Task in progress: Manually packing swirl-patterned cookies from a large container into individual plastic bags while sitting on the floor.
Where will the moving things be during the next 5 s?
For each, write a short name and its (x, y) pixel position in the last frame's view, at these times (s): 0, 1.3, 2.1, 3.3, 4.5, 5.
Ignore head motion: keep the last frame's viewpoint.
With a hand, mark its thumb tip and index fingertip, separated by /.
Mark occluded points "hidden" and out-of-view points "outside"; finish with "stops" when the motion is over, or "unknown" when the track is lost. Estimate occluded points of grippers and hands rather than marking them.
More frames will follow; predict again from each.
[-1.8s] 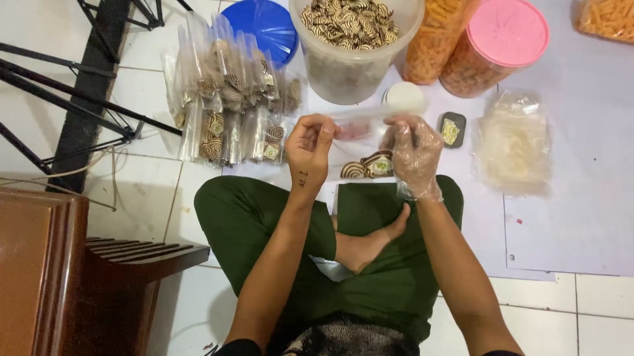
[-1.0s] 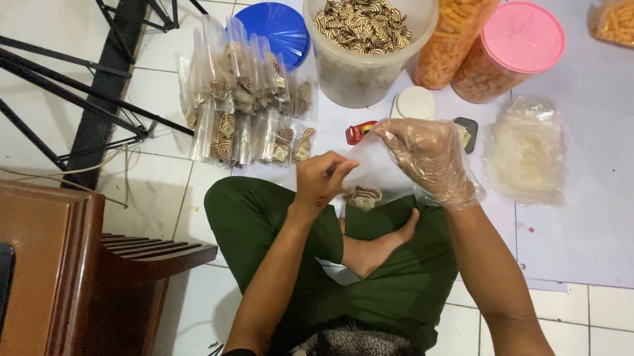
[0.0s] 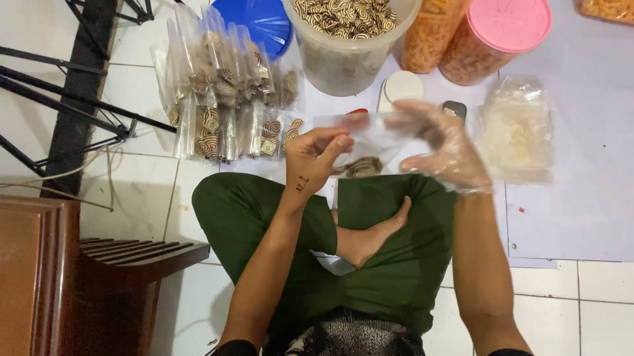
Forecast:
left hand: (348, 138)/(347, 130) (331, 132)/(341, 125) (350, 148)/(327, 130) (343, 137)/(332, 137) (350, 151)/(352, 127) (347, 141)/(352, 135)
right hand: (390, 174)/(393, 101) (391, 131)/(392, 122) (390, 150)/(393, 132) (391, 147)/(394, 140) (385, 141)/(379, 138) (378, 151)/(377, 136)

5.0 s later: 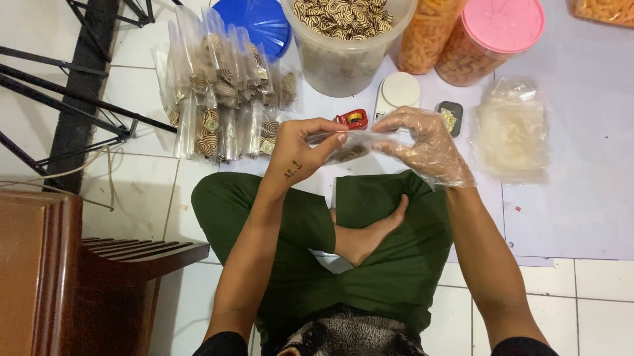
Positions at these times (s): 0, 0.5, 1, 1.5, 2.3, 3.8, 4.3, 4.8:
clear plastic bag of swirl cookies: (355, 147) (356, 141) (357, 140) (357, 140) (357, 139) (364, 139) stops
left hand: (343, 136)/(348, 129) (330, 125)/(339, 117) (336, 133)/(338, 119) (328, 125)/(336, 117) (331, 127)/(330, 101) (338, 133)/(343, 116) stops
right hand: (374, 145)/(373, 130) (392, 122)/(387, 117) (389, 132)/(387, 126) (395, 125)/(391, 119) (392, 127)/(393, 117) (393, 133)/(397, 122) (394, 128)/(396, 119) (395, 136)/(397, 126)

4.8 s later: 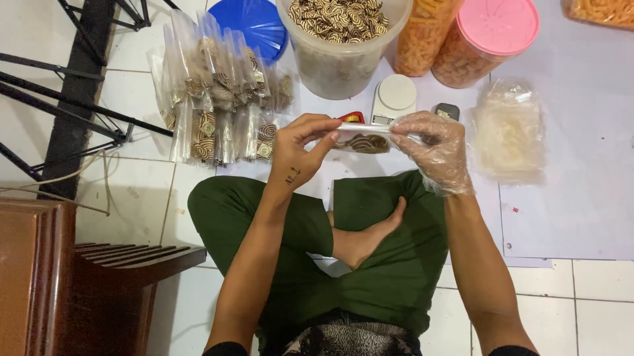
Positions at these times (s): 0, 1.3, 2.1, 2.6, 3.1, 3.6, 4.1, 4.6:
clear plastic bag of swirl cookies: (365, 139) (365, 155) (367, 151) (367, 152) (369, 157) (362, 160) (397, 145) (375, 161)
left hand: (337, 131)/(340, 119) (338, 142)/(337, 141) (324, 130)/(340, 125) (346, 136)/(347, 121) (357, 145)/(359, 140) (358, 149)/(361, 144) (238, 193)/(225, 181) (260, 239)/(246, 224)
right hand: (393, 137)/(395, 127) (395, 140)/(397, 133) (402, 133)/(398, 133) (391, 151)/(390, 123) (380, 146)/(374, 144) (366, 148)/(364, 147) (412, 134)/(407, 138) (378, 146)/(370, 146)

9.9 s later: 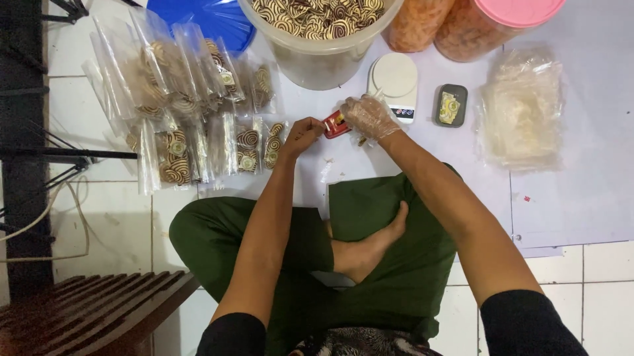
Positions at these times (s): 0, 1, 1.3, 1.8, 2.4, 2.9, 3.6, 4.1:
clear plastic bag of swirl cookies: (363, 139) (362, 142) (361, 141) (361, 143) (362, 139) (362, 136) (376, 130) (379, 139)
small yellow tape roll: (340, 120) (340, 120) (339, 119) (337, 122) (337, 120) (339, 119) (350, 107) (352, 114)
left hand: (324, 129)/(324, 129) (321, 127)/(321, 131) (319, 128)/(319, 131) (334, 135)/(319, 116) (328, 128)/(322, 114) (332, 132)/(323, 109) (336, 121)/(324, 102) (345, 121)/(328, 107)
right hand: (350, 122)/(349, 111) (351, 119)/(352, 114) (350, 119)/(350, 113) (346, 117)/(347, 118) (344, 111)/(350, 112) (350, 118)/(348, 112) (365, 112)/(363, 100) (366, 118)/(366, 108)

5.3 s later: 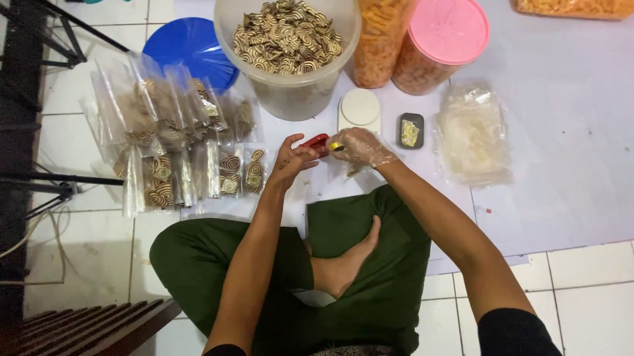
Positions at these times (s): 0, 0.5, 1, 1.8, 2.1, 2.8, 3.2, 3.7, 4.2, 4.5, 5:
clear plastic bag of swirl cookies: (354, 169) (344, 167) stops
small yellow tape roll: (336, 146) (324, 146) (322, 145) (322, 144) (321, 147) stops
left hand: (313, 154)/(301, 137) (302, 157)/(287, 142) (297, 160)/(283, 145) (295, 160)/(281, 146) (292, 160)/(279, 146) (294, 160)/(280, 149) (290, 157)/(279, 146) (295, 160)/(283, 147) stops

